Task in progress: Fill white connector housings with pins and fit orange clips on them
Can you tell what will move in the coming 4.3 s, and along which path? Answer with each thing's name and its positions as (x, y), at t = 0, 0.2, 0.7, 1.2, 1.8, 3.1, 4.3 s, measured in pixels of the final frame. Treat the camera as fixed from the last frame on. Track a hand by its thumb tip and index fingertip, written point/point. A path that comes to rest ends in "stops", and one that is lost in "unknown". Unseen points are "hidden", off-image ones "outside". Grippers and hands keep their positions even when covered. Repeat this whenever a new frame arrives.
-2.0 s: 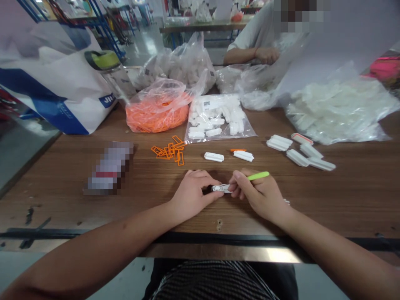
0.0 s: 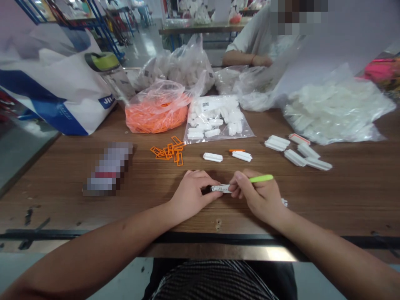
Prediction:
right hand: (234, 176)/(231, 190) (236, 172)/(231, 185) (235, 170)/(231, 185) (236, 174)/(233, 188) stops

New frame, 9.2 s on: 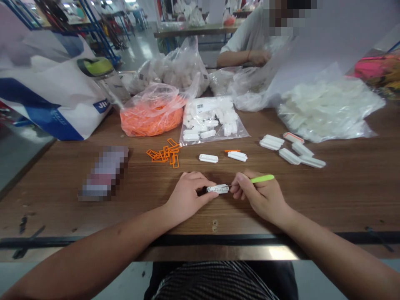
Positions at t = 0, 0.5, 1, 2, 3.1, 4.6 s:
green-handled pick tool: (254, 181) (252, 179) (246, 193) (248, 179) (249, 179) (257, 179)
right hand: (235, 177)/(232, 190) (236, 175)/(233, 189) (232, 186)/(233, 200) (233, 175)/(233, 191) (233, 175)/(233, 192) (239, 173)/(236, 189)

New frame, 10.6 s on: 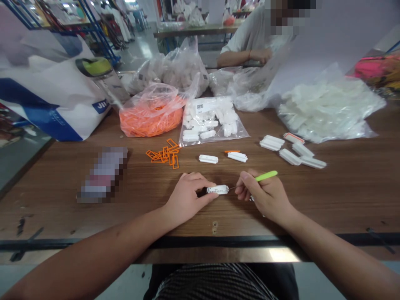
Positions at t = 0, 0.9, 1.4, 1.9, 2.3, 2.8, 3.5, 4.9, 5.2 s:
green-handled pick tool: (258, 178) (255, 182) (261, 175) (256, 175) (255, 175) (246, 190) (256, 177) (271, 170) (253, 167)
right hand: (241, 172)/(238, 189) (239, 178)/(237, 193) (242, 170)/(240, 187) (239, 169)/(239, 186) (238, 169)/(238, 187) (232, 181)/(236, 196) (239, 170)/(237, 187) (262, 166)/(256, 167) (272, 164)/(256, 162)

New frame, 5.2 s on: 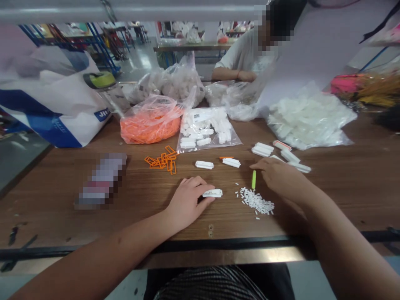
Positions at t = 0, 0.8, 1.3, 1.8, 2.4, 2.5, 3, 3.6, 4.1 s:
white connector housing: (212, 193) (210, 192) (210, 181) (213, 185) (212, 184) (212, 185) (211, 187) (212, 188) (216, 193)
orange rectangular clip: (226, 157) (232, 156) (227, 173) (217, 182) (213, 185) (214, 185) (213, 187) (214, 189) (218, 193)
left hand: (214, 198)/(216, 190) (212, 195)/(217, 187) (214, 186)/(213, 176) (219, 191)/(216, 179) (215, 186)/(215, 173) (215, 186)/(214, 173) (215, 187)/(214, 174) (216, 190)/(216, 176) (219, 195)/(220, 177)
right hand: (263, 169)/(250, 167) (237, 160)/(236, 162) (233, 178)/(228, 179) (222, 193)/(217, 189) (222, 198)/(215, 193) (222, 197)/(215, 193) (222, 199)/(217, 196) (224, 203)/(218, 203) (227, 192)/(225, 195)

